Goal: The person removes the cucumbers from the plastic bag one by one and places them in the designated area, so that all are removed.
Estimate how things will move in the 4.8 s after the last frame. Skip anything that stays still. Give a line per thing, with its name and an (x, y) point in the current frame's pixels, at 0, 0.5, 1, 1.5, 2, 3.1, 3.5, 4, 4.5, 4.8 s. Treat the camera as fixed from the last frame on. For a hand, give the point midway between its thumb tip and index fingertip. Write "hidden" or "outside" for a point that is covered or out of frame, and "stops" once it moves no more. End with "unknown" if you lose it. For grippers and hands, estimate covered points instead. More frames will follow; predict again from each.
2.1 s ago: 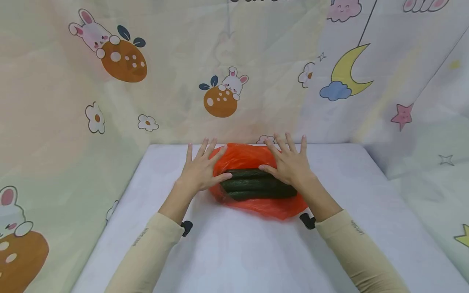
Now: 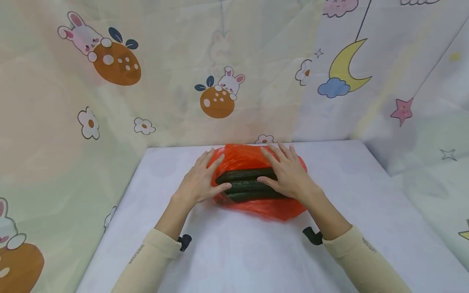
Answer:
left hand: (228, 170) (221, 178) (216, 185) (218, 191) (217, 199) (215, 208) stops
right hand: (261, 165) (253, 175) (251, 186) (258, 188) (259, 188) (260, 185) (261, 187) (269, 184) (267, 181) (265, 180)

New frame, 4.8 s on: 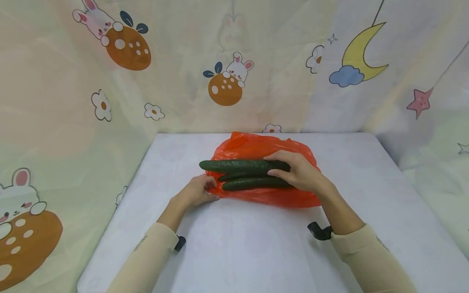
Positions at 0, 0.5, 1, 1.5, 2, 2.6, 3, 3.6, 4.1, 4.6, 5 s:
long dark green cucumber: (251, 166) (254, 159) (259, 155) (258, 148) (260, 132) (275, 111) (307, 123) (351, 137) (377, 148) (393, 162) (401, 171)
right hand: (269, 169) (271, 163) (274, 158) (273, 152) (275, 139) (297, 125) (321, 133) (363, 143) (385, 154) (400, 166) (406, 174)

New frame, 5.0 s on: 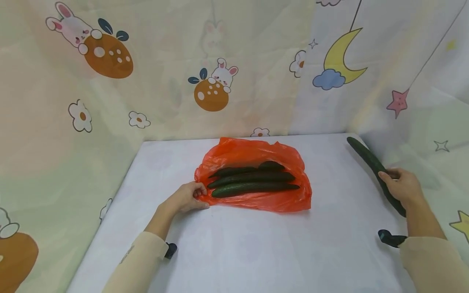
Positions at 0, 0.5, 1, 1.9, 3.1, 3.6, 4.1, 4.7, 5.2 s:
long dark green cucumber: (380, 173) (381, 175) (379, 177) (372, 182) stops

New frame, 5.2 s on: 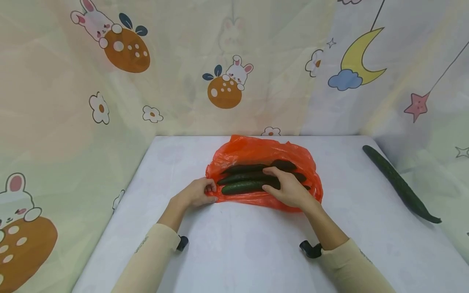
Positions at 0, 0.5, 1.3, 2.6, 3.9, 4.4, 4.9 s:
long dark green cucumber: (262, 186) (263, 187) (262, 190) (257, 181) (277, 146) (304, 138) (337, 147)
right hand: (265, 180) (266, 185) (259, 191) (251, 182) (275, 146) (302, 135) (335, 142)

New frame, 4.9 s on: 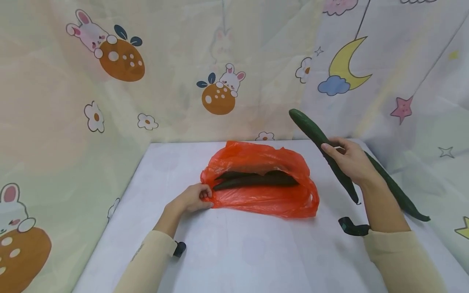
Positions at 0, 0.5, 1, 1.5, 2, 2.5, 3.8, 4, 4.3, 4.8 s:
long dark green cucumber: (328, 150) (354, 159) (358, 172) (370, 180) (377, 184) stops
right hand: (325, 145) (352, 153) (361, 166) (374, 173) (383, 178) (379, 174) (364, 164) (359, 163) (354, 161) (340, 157)

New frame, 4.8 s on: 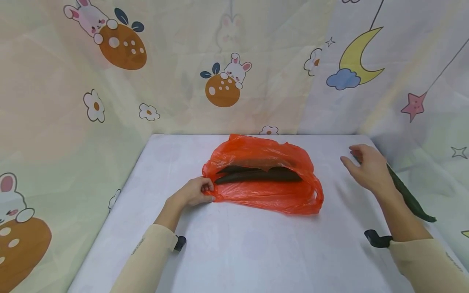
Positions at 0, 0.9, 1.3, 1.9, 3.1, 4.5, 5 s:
dark green cucumber: (242, 169) (242, 169) (242, 169) (242, 169) (242, 169) (253, 165) (252, 165)
right hand: (348, 155) (322, 156) (311, 157) (301, 157) (269, 171) (267, 164) (263, 163)

